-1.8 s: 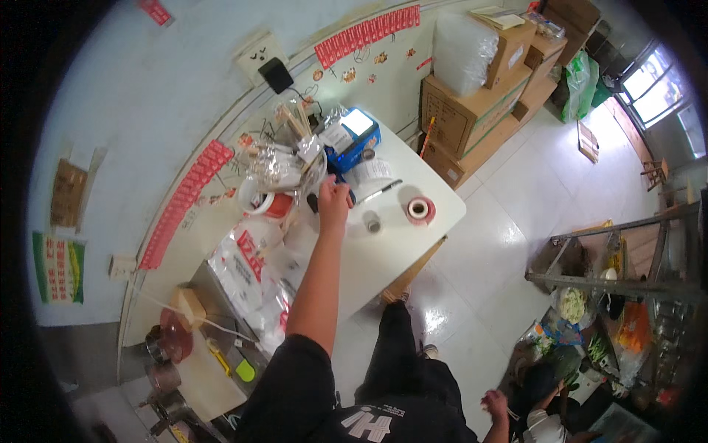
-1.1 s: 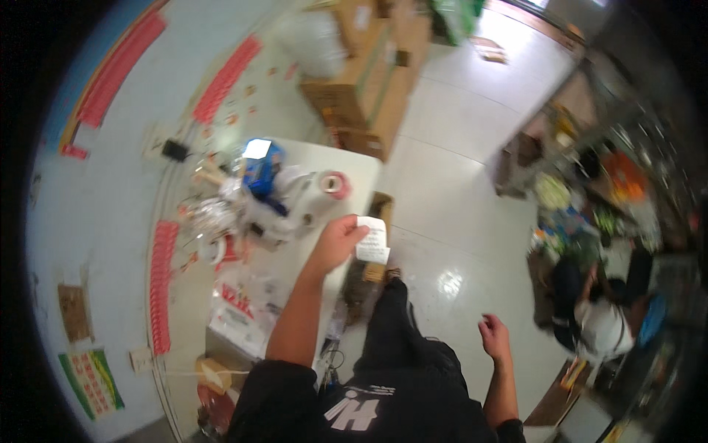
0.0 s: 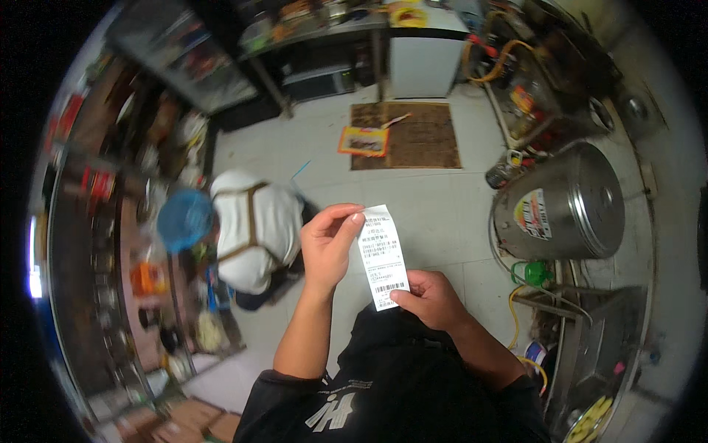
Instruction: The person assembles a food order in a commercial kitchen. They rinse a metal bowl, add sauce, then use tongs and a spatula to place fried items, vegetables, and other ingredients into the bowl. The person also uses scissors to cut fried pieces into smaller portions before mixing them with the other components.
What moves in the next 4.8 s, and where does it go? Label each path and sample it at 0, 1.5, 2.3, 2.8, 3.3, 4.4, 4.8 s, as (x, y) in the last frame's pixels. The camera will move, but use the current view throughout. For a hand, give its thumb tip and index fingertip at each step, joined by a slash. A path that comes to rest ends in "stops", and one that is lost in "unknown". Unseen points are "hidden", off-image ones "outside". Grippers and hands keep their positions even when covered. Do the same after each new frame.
white paper order receipt: (383, 257) outside outside stops
left hand: (358, 216)/(361, 209) (414, 18)/(415, 18) (408, 19)/(408, 23) (317, 29)/(308, 33) (332, 37)/(337, 43) (333, 42)/(341, 45) (335, 39)/(344, 44)
right hand: (392, 295)/(387, 289) outside outside (427, 15)/(427, 17) (410, 22)/(411, 24) (419, 13)/(420, 14) (448, 23)/(449, 25)

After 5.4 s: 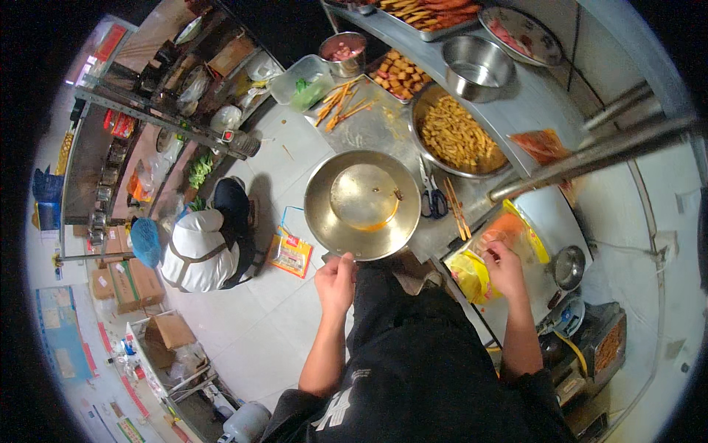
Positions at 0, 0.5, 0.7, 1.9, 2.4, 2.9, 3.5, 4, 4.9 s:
steel bowl with handle: (362, 205) (275, 165) (258, 166) (226, 371) (238, 435) outside outside outside outside
metal tongs: hidden hidden hidden (232, 356) (225, 433) outside outside outside outside
left hand: (347, 253)/(355, 271) (273, 214)/(279, 230) (259, 211)/(265, 229) (256, 382)/(271, 383) (256, 431)/(264, 428) outside outside outside outside
right hand: (485, 254)/(488, 248) (393, 204)/(403, 199) (365, 179)/(375, 175) (238, 343)/(228, 337) (218, 426)/(215, 423) outside outside outside outside

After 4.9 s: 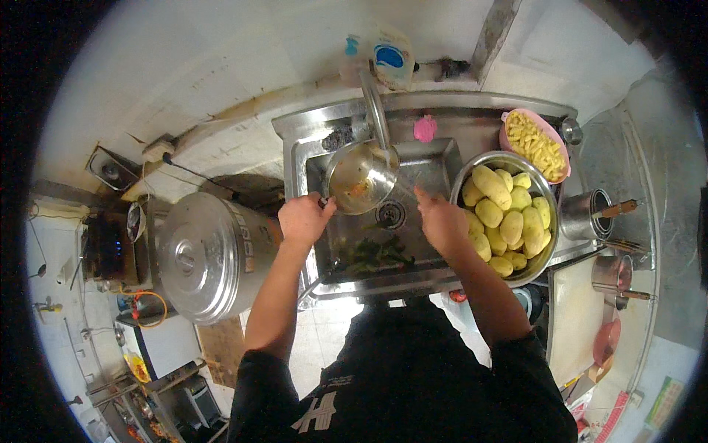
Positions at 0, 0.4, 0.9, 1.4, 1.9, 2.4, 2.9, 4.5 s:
steel bowl with handle: (361, 177) (377, 176) (323, 163) (388, 194) (389, 196) (355, 184) (352, 194) (383, 196)
metal tongs: (403, 186) (413, 185) (428, 182) (427, 190) (415, 189) (384, 227) (405, 199) (432, 204)
left hand: (334, 201)/(316, 208) (350, 198)/(330, 207) (304, 208)/(291, 207) (364, 221)/(360, 237) (366, 222)/(365, 245) (334, 213)/(320, 222) (329, 213)/(313, 218) (357, 217)/(346, 226)
right hand: (428, 213)/(418, 193) (451, 210)/(438, 192) (474, 211)/(462, 192) (443, 217)/(445, 207) (434, 212)/(430, 201) (403, 250)/(398, 243) (434, 205)/(425, 192) (441, 218)/(441, 208)

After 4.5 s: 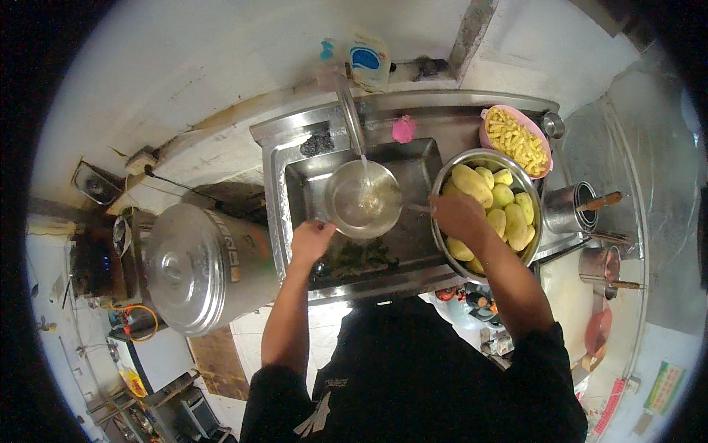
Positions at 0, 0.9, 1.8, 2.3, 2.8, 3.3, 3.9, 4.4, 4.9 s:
steel bowl with handle: (363, 199) (370, 194) (331, 183) (342, 194) (343, 193) (333, 190) (346, 195) (368, 205) (377, 204)
metal tongs: (412, 206) (390, 196) (351, 231) (401, 206) (396, 190) (405, 186) (390, 217) (385, 237) (394, 235)
left hand: (337, 222)/(327, 231) (345, 225)/(342, 245) (306, 213)/(291, 222) (315, 220)/(302, 232) (315, 223)/(315, 237) (310, 226)/(300, 232) (325, 226)/(320, 235) (347, 237)/(343, 251) (354, 233)/(353, 253)
right hand: (422, 219)/(422, 210) (413, 206)/(411, 198) (380, 245)/(380, 242) (415, 220)/(419, 221) (413, 207)/(419, 208) (434, 211)/(436, 188) (409, 248)/(418, 234) (401, 214)/(409, 196) (379, 155)/(383, 154)

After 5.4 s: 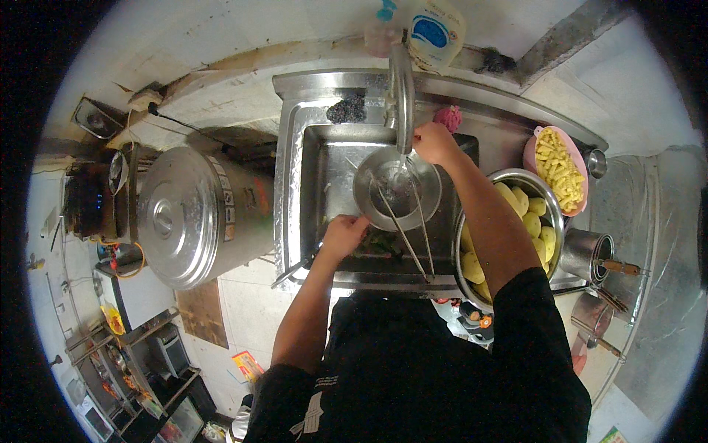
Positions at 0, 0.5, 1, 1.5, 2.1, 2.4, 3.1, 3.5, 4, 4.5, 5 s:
steel bowl with handle: (397, 189) (395, 188) (396, 188) (398, 184) (378, 212) (313, 297) (220, 398) (202, 424) outside outside outside
metal tongs: (408, 227) (405, 225) (408, 225) (411, 222) (398, 247) (348, 321) (229, 397) (198, 417) (202, 415) outside outside
faucet lever: (415, 134) (415, 135) (415, 134) (421, 116) hidden hidden hidden hidden hidden hidden hidden
left hand: (368, 217)/(359, 234) (365, 215)/(358, 233) (367, 215)/(360, 234) (370, 214)/(364, 229) (357, 259)/(357, 274) (318, 343)/(326, 356) (241, 413)/(253, 417) (214, 431)/(220, 431) outside outside outside
right hand: (407, 141)/(414, 142) (410, 139)/(415, 141) (412, 136)/(418, 138) (425, 123)/(428, 117) (470, 250)/(467, 255) (382, 271)/(382, 273) (263, 330)/(277, 334) (162, 369)/(166, 369) (180, 402)/(179, 398) outside outside

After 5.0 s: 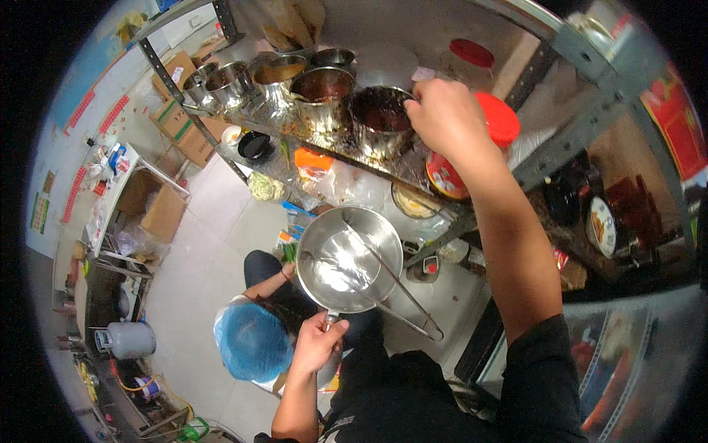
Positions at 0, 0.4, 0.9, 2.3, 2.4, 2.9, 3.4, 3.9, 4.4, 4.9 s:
steel bowl with handle: (348, 259) (350, 231) (350, 226) (352, 204) (354, 201) (351, 182) (348, 180) stops
metal tongs: (387, 284) (388, 255) (383, 250) (383, 229) (384, 228) (376, 216) stops
metal sauce spoon: hidden hidden hidden (380, 124) (387, 128) (378, 116) (362, 150) (382, 120) (386, 120) (362, 130)
left hand: (347, 323)/(341, 331) (347, 295)/(345, 301) (345, 289)/(342, 295) (345, 262)/(345, 267) (344, 259)/(345, 262) (332, 236)/(330, 247) (330, 233)/(324, 247) (328, 229)/(322, 245) stops
right hand: (414, 104)/(420, 98) (395, 125)/(400, 119) (387, 109)/(386, 104) (390, 122)/(392, 126) (395, 124)/(395, 131) (406, 136)/(402, 140) (400, 169)/(397, 165) (388, 121)/(392, 125) (415, 146)/(407, 155) (398, 147)/(396, 143)

